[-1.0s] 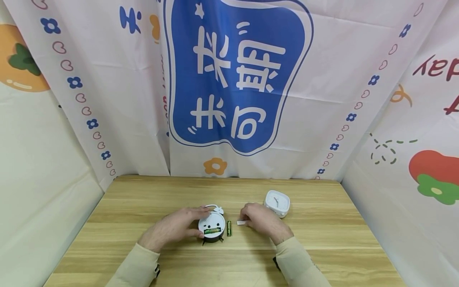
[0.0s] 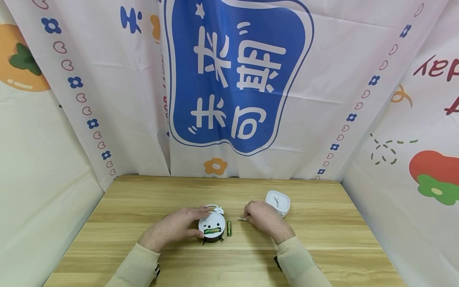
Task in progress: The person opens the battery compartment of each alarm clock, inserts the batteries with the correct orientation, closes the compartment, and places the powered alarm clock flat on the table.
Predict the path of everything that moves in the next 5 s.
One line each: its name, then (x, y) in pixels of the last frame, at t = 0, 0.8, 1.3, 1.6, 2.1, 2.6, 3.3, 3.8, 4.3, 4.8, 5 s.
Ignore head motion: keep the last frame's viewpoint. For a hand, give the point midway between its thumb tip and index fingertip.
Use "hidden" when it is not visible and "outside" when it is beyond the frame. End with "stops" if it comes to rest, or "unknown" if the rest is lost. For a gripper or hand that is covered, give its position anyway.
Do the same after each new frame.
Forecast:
small white battery cover: (242, 218) (239, 217) (229, 219) (225, 220) (216, 225) (210, 230) (210, 233) stops
right hand: (241, 218) (237, 215) (226, 216) (221, 220) (214, 225) (211, 225) stops

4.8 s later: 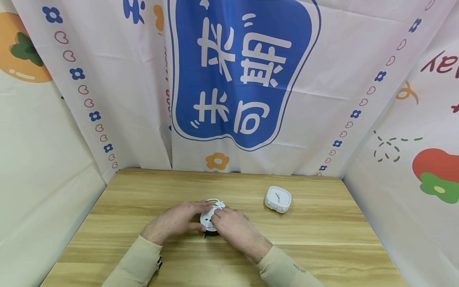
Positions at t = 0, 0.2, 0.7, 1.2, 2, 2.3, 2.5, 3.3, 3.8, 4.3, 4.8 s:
round black alarm clock with white back: (209, 219) (209, 219) (209, 219) (209, 219) (209, 219) (209, 219) (215, 219) (216, 218) (218, 219) (221, 217) (227, 205)
small white battery cover: (211, 228) (211, 228) (211, 229) (211, 228) (213, 228) (214, 228) (214, 228) (216, 227) (218, 229) (220, 227) (225, 215)
left hand: (205, 218) (205, 218) (205, 218) (204, 218) (204, 218) (204, 218) (204, 218) (205, 218) (208, 217) (208, 212) (212, 208)
right hand: (211, 220) (211, 221) (210, 223) (212, 232) (213, 228) (216, 217) (220, 210) (225, 203) (220, 204) (221, 205) (229, 194)

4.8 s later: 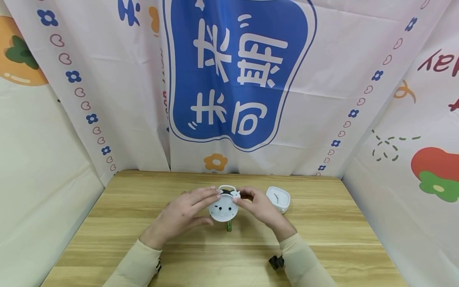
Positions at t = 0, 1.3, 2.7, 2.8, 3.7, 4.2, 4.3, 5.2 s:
round black alarm clock with white back: (224, 206) (222, 191) (216, 191) (216, 192) (226, 197) (224, 209) (223, 212) (215, 206)
left hand: (210, 210) (207, 193) (214, 200) (214, 201) (216, 210) (215, 213) (216, 214) (207, 208)

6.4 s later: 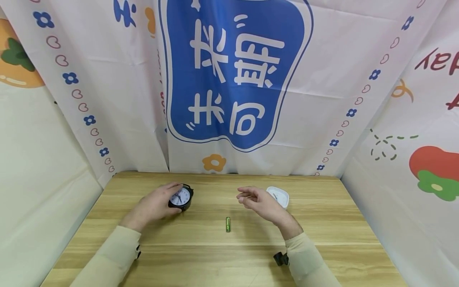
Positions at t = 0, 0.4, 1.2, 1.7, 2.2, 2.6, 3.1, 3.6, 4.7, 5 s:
square white alarm clock: (278, 197) (278, 197) (278, 197) (278, 197) (274, 200) (274, 200) (274, 200) (271, 197) (254, 192) (251, 193)
left hand: (177, 197) (174, 200) (188, 196) (198, 202) (202, 204) (202, 205) (203, 205) (209, 205) (213, 198) (217, 195)
right hand: (233, 194) (234, 193) (245, 188) (253, 189) (261, 192) (264, 196) (266, 200) (263, 196) (247, 192) (243, 193)

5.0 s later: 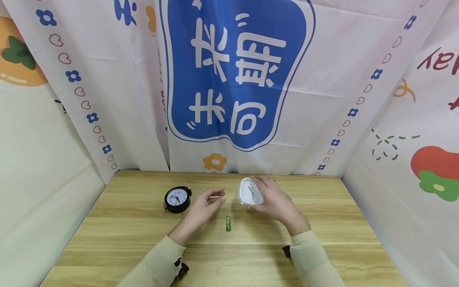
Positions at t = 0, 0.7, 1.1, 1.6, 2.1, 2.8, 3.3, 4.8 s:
square white alarm clock: (252, 192) (246, 194) (245, 194) (238, 193) (231, 189) (234, 188) (238, 189) (240, 207)
left hand: (218, 194) (232, 195) (230, 194) (222, 193) (217, 191) (223, 193) (227, 197) (227, 205)
right hand: (244, 192) (239, 194) (238, 194) (241, 189) (243, 184) (242, 183) (240, 184) (238, 194)

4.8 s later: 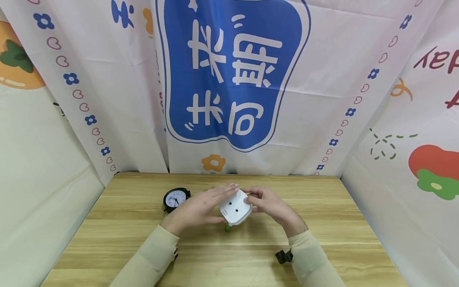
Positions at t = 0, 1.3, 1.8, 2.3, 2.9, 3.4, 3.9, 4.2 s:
square white alarm clock: (235, 207) (231, 201) (229, 203) (211, 195) (213, 200) (220, 206) (223, 211) (224, 212)
green AA battery: (227, 227) (227, 227) (227, 227) (227, 227) (228, 227) (237, 242) (239, 248) (237, 248)
left hand: (226, 205) (223, 200) (219, 202) (204, 195) (206, 199) (214, 205) (216, 211) (216, 211)
right hand: (236, 195) (234, 191) (232, 193) (228, 205) (221, 228) (226, 239) (226, 245) (226, 244)

